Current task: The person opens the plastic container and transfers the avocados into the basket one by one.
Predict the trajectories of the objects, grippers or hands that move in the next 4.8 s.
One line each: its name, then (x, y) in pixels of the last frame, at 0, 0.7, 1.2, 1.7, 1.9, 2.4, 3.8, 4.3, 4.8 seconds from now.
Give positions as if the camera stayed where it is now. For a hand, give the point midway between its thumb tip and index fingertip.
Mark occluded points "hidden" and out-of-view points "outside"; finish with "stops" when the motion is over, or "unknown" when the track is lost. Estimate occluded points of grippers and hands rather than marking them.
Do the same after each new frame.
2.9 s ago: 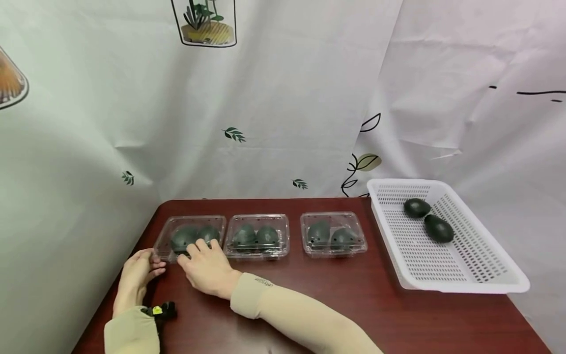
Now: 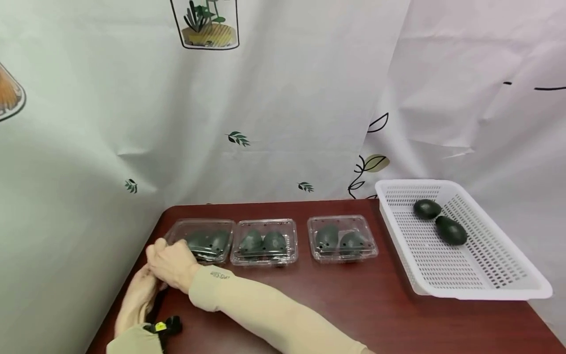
right hand: (152, 265) (196, 262) (198, 262) (195, 270) (195, 266) (195, 254) (198, 266) (198, 245) (207, 243)

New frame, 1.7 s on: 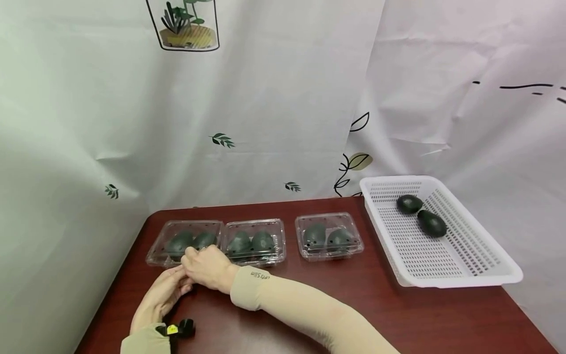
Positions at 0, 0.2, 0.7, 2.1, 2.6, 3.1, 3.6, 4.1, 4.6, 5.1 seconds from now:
left hand: (187, 269) (184, 268) (182, 268) (185, 263) (187, 267) (134, 264) (148, 252) stops
right hand: (181, 275) (181, 271) (181, 259) (184, 271) (184, 250) (193, 247) (195, 248) (196, 228) (196, 203) (196, 190)

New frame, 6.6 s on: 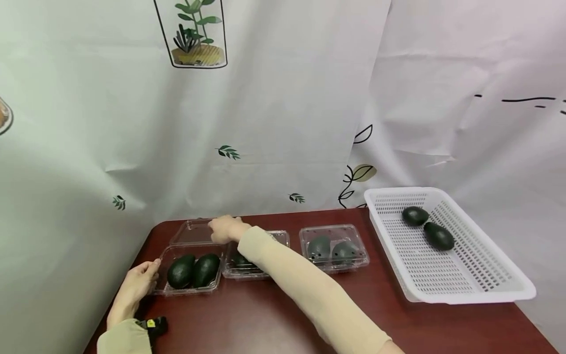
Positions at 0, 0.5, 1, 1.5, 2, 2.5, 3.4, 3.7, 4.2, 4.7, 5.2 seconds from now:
dark green avocado: (180, 271) (180, 271) (181, 272) (181, 272) (176, 269) (156, 257) (254, 208) (304, 207) (366, 200) (392, 196) (390, 201)
right hand: (202, 232) (165, 256) (156, 271) (163, 279) (161, 276) (146, 259) (240, 207) (289, 206) (354, 201) (384, 196) (386, 203)

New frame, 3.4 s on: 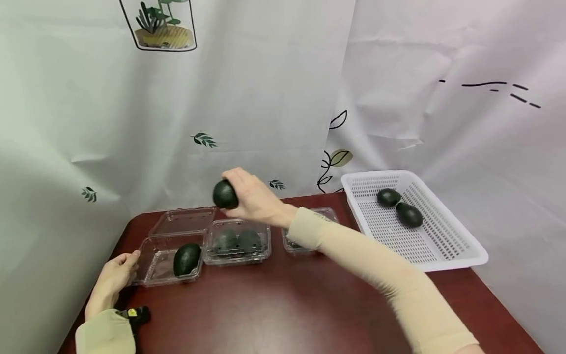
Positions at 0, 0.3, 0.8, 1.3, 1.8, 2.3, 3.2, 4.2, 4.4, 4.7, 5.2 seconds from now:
dark green avocado: (225, 195) (275, 192) (338, 185) (364, 180) (364, 185) (363, 191) (362, 203) stops
right hand: (217, 195) (266, 193) (330, 186) (359, 181) (362, 187) unknown

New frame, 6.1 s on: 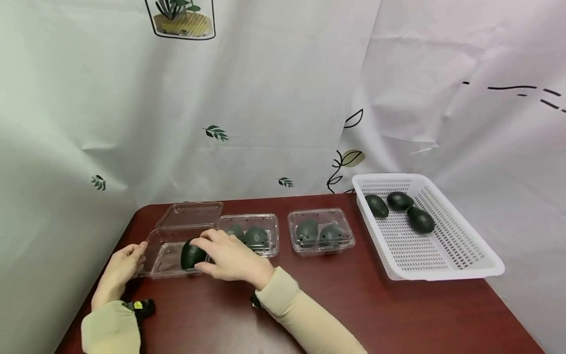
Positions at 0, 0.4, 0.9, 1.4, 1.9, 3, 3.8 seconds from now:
dark green avocado: (194, 254) (192, 254) (189, 257) (186, 257) (181, 251) (256, 213) (359, 188)
right hand: (185, 257) (173, 257) (173, 260) (176, 259) (175, 253) (248, 215) (354, 188)

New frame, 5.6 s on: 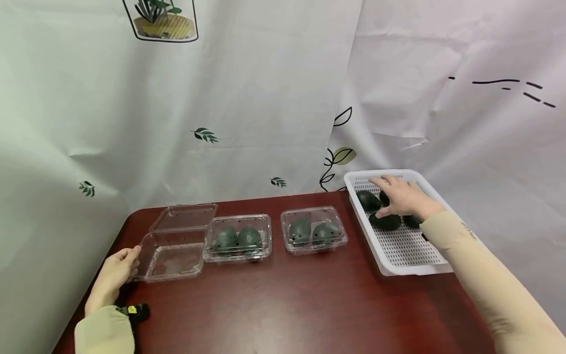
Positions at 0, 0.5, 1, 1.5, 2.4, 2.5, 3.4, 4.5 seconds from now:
clear plastic clamshell container: (174, 245) (173, 245) (171, 245) (167, 245) (162, 244) stops
left hand: (129, 257) (129, 257) (126, 257) (119, 258) (105, 244) (110, 241) (192, 233) (194, 253)
right hand: (371, 198) (345, 197) (322, 203) (299, 214) (268, 224) (265, 225) (246, 236) (213, 258)

